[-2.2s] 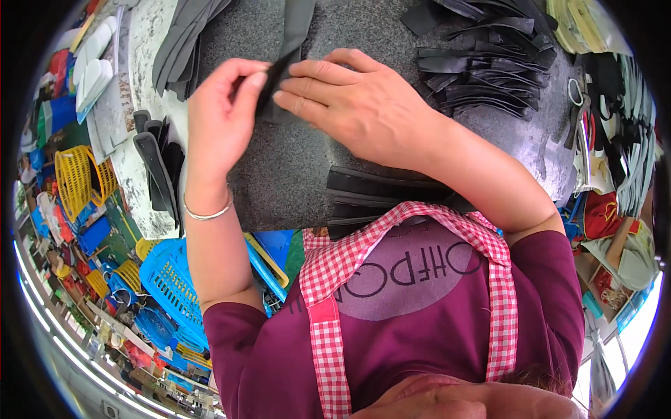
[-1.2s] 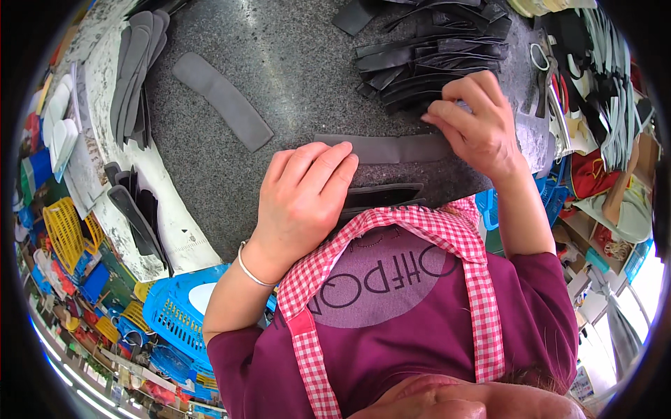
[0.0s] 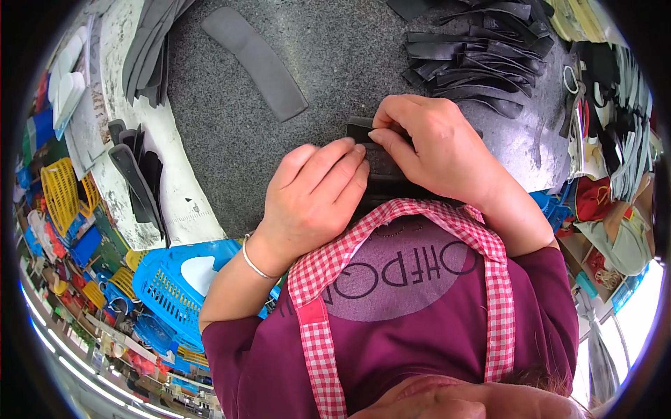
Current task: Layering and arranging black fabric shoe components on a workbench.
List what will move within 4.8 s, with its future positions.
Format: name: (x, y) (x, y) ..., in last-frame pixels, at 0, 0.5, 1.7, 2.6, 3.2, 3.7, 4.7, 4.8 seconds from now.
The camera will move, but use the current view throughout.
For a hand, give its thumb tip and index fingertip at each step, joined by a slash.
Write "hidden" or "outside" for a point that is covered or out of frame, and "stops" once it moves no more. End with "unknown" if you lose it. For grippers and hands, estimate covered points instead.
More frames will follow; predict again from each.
grey fabric piece: (362, 122) (412, 130) (381, 158) (381, 158) hidden hidden hidden hidden
grey fabric piece: (258, 61) (258, 61) (253, 31) (383, 109) (376, 107) (428, 117) hidden hidden
black fabric strip: (362, 134) (410, 140) (380, 161) (380, 161) hidden hidden hidden hidden
black fabric strip: hidden hidden (448, 125) (411, 123) (381, 119) (427, 127) hidden hidden
stack of layered black and grey pieces: (390, 189) (390, 189) (390, 189) (390, 189) (390, 189) (390, 189) (374, 174) (372, 181)
left hand: (355, 180)/(363, 163) (357, 161)/(385, 133) (245, 80)/(234, 62) (361, 167)/(380, 145) (369, 169)/(385, 146) (367, 152)/(401, 125) (353, 207)/(380, 144) (346, 199)/(357, 174)
right hand: (377, 134)/(388, 127) (463, 148)/(477, 142) (457, 135)/(461, 115) (426, 120)/(436, 116) (392, 116)/(405, 111) (476, 136)/(486, 125) (443, 153)/(440, 130) (442, 155)/(438, 132)

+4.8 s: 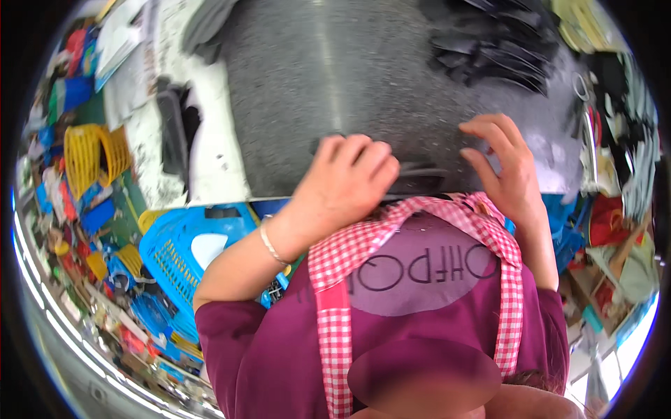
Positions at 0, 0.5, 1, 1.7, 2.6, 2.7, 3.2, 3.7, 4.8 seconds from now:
grey fabric piece: hidden hidden hidden (362, 12) (485, 92) (460, 115) (442, 107) (396, 97) (443, 101)
black fabric strip: hidden hidden hidden hidden hidden (501, 22) (497, 85) (409, 105) (441, 114)
stack of grey fabric pieces: (210, 23) (210, 23) outside (352, 20) (333, 26) stops
stack of layered black and grey pieces: (398, 176) (168, 123) (169, 129) stops
left hand: (372, 187)/(388, 162) (186, 134)/(160, 112) (243, 9)/outside (326, 41)/(338, 12) (419, 126)/(431, 108) (429, 144)/(445, 129) (385, 162)/(402, 142) (401, 167)/(408, 142) (397, 166)/(413, 126)
right hand: (469, 153)/(468, 130) (465, 145)/(463, 121) (459, 106)/(458, 83) (397, 101)/(387, 75) (479, 19)/outside (502, 27)/(501, 14) (498, 108)/(491, 93) (415, 120)/(422, 109) (469, 124)/(482, 114)

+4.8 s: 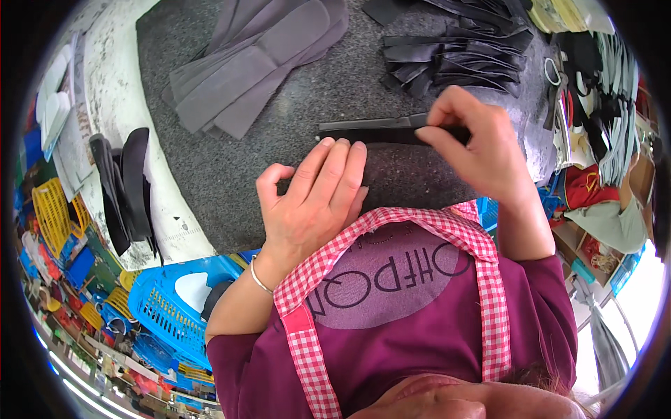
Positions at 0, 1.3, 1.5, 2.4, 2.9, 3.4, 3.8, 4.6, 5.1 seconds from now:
grey fabric piece: (386, 123) (392, 199) (392, 199) (392, 199) (392, 199) (392, 199) (392, 199) hidden hidden
grey fabric piece: (254, 61) (140, 6) (408, 137) (374, 143) (323, 134) (331, 130) (379, 131) (393, 180) (393, 180)
grey fabric piece: hidden (280, 56) (280, 56) (280, 56) (280, 56) (280, 56) (280, 56) (291, 45) (394, 132)
black fabric strip: (386, 136) (395, 202) (395, 202) (395, 202) (395, 202) (395, 202) (395, 202) hidden hidden
black fabric strip: hidden hidden hidden (465, 90) (324, 146) (345, 136) (382, 142) (395, 183) (395, 183)
black fabric strip: hidden hidden hidden hidden (478, 96) (478, 96) (478, 96) (478, 96) (450, 92)
left hand: (352, 185)/(360, 145) (121, 76)/(120, 71) (333, 159)/(337, 137) (335, 187)/(347, 168) (338, 193)/(348, 173) (334, 190)/(341, 164) (326, 173)/(347, 139) (249, 92)/(254, 68) (345, 162)/(363, 137)
right hand: (421, 130)/(433, 117) (298, 114)/(272, 89) (427, 66)/(419, 46) (472, 98)/(483, 93) (337, 138)/(346, 127) (346, 134)/(357, 119) (435, 140)/(449, 128) (434, 144)/(445, 134) (463, 105)/(463, 88)

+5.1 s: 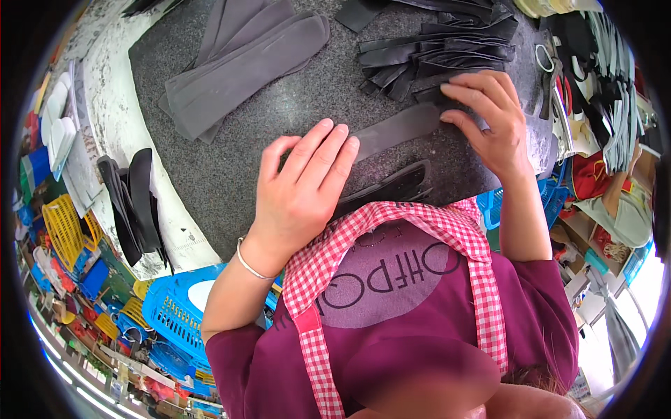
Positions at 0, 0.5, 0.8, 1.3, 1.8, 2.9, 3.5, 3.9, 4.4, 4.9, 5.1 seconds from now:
grey fabric piece: (383, 134) (370, 145) (318, 150) (317, 147) (366, 138) (389, 180) stops
grey fabric piece: (250, 71) (250, 71) (250, 71) (250, 71) (250, 71) (267, 35) (382, 144) (319, 131) (317, 121) (376, 122) (379, 122)
black fabric strip: (438, 89) (446, 73) (322, 165) (321, 157) (369, 146) (390, 183) stops
black fabric strip: hidden hidden hidden hidden hidden hidden (440, 68) (346, 133) (316, 135) (378, 134) (380, 133)
left hand: (336, 167)/(351, 141) (326, 197)/(340, 171) (325, 203)/(335, 177) (323, 208)/(331, 186) (319, 188)/(336, 158) (205, 66)/(202, 62) (341, 161)/(361, 142) (342, 188)/(346, 156) (336, 189)/(342, 161) (341, 176)/(351, 131) (339, 174)/(352, 129)
right hand: (452, 102)/(450, 84) (454, 82)/(452, 71) (333, 157)/(333, 144) (323, 154)/(333, 144) (414, 139)/(422, 124) (271, 113)/(247, 88) (448, 74)/(453, 65) (368, 133)/(372, 119) (337, 125)/(344, 117) (432, 134)/(440, 123) (435, 133)/(444, 123)

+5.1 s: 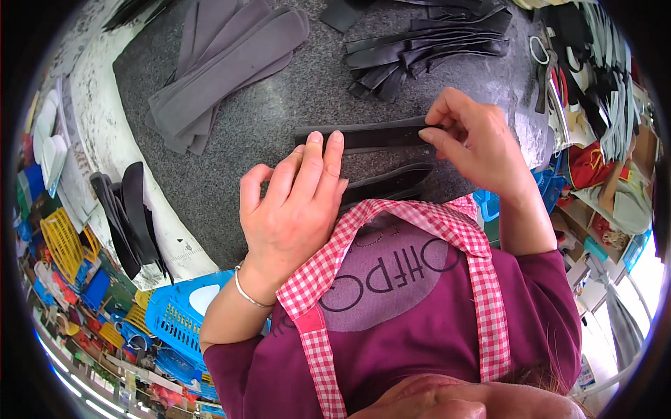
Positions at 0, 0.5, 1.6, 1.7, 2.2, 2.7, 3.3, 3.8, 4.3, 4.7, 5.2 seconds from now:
grey fabric piece: (367, 126) (360, 192) (343, 176) (343, 176) (343, 176) (343, 176) (343, 176) (343, 176) (343, 176) (343, 176) hidden
grey fabric piece: (231, 69) (231, 69) (223, 39) (120, 44) (316, 56) (363, 126) (352, 126) (296, 130) (303, 132) (347, 123) (366, 181)
black fabric strip: (369, 137) (359, 197) (345, 180) (345, 180) (345, 180) (345, 180) (345, 180) (345, 180) (345, 180) (345, 180) hidden
black fabric strip: hidden hidden hidden hidden hidden (439, 87) (459, 66) (280, 154) (298, 146) (352, 132) (365, 187)
stack of grey fabric pieces: (222, 71) (222, 71) (197, 91) (174, 82) stops
bunch of dark grey fabric pieces: hidden hidden hidden (147, 58) (130, 111) stops
left hand: (330, 180)/(340, 134) (270, 161)/(279, 134) (165, 82)/(164, 76) (90, 94)/(90, 85) (252, 97)/(249, 82) (318, 162)/(325, 147) (323, 186)/(324, 164) (326, 193)/(325, 169) (326, 190)/(326, 149) (324, 176)/(331, 137) (331, 201)/(342, 183)
right hand: (426, 133)/(436, 122) (409, 173)/(407, 166) (263, 116)/(236, 94) (272, 108)/(249, 83) (442, 36)/(442, 23) (453, 84)/(455, 74) (476, 69)/(480, 60) (314, 136)/(322, 126) (333, 137)/(349, 121) (415, 118)/(423, 112) (414, 161)/(409, 156)

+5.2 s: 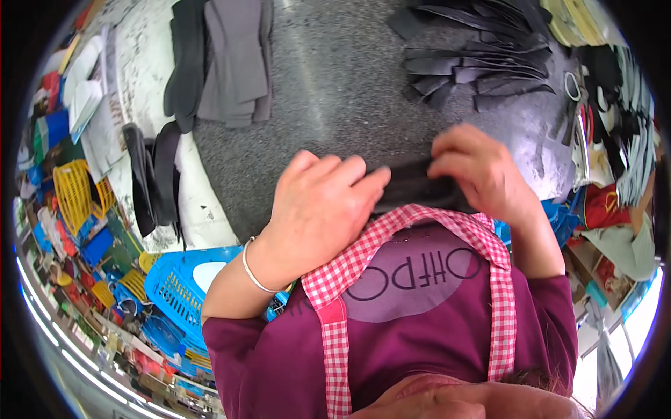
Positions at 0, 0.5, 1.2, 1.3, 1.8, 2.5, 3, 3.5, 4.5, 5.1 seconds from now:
grey fabric piece: (407, 178) (408, 194) (408, 194) (408, 194) (408, 194) (408, 194) (408, 194) (408, 194) hidden hidden
grey fabric piece: (241, 42) (329, 49) (91, 49) outside (417, 137) (360, 139) (415, 131) (430, 128) (400, 186) (400, 186)
grey fabric piece: hidden hidden (308, 60) (308, 60) (308, 60) (308, 60) (308, 60) (308, 60) (251, 26) (419, 138)
black fabric strip: (407, 182) (408, 198) (408, 198) (408, 198) (408, 198) (408, 198) (408, 198) (408, 198) hidden hidden
black fabric strip: hidden hidden hidden hidden (485, 112) (362, 149) (423, 142) (431, 136) (399, 189) (399, 189)
stack of grey fabric pieces: (236, 61) (332, 54) (295, 62) (303, 64) (303, 64) (303, 64) (303, 64) (303, 64) (296, 63) (314, 65)
left hand: (366, 193)/(380, 179) (294, 96)/(303, 58) (89, 87)/(89, 71) (234, 92)/(218, 62) (366, 188)/(379, 163) (363, 199)/(369, 177) (366, 179)/(397, 150) (368, 167)/(399, 142) (230, 51)/(230, 42) (383, 166)/(396, 148)
right hand: (449, 169)/(445, 164) (413, 158)/(405, 144) (338, 128)/(311, 97) (392, 115)/(373, 86) (495, 116)/(498, 107) (381, 148)/(389, 136) (465, 141)/(476, 130) (467, 126)/(479, 116) (338, 113)/(330, 98) (506, 95)/(502, 76)

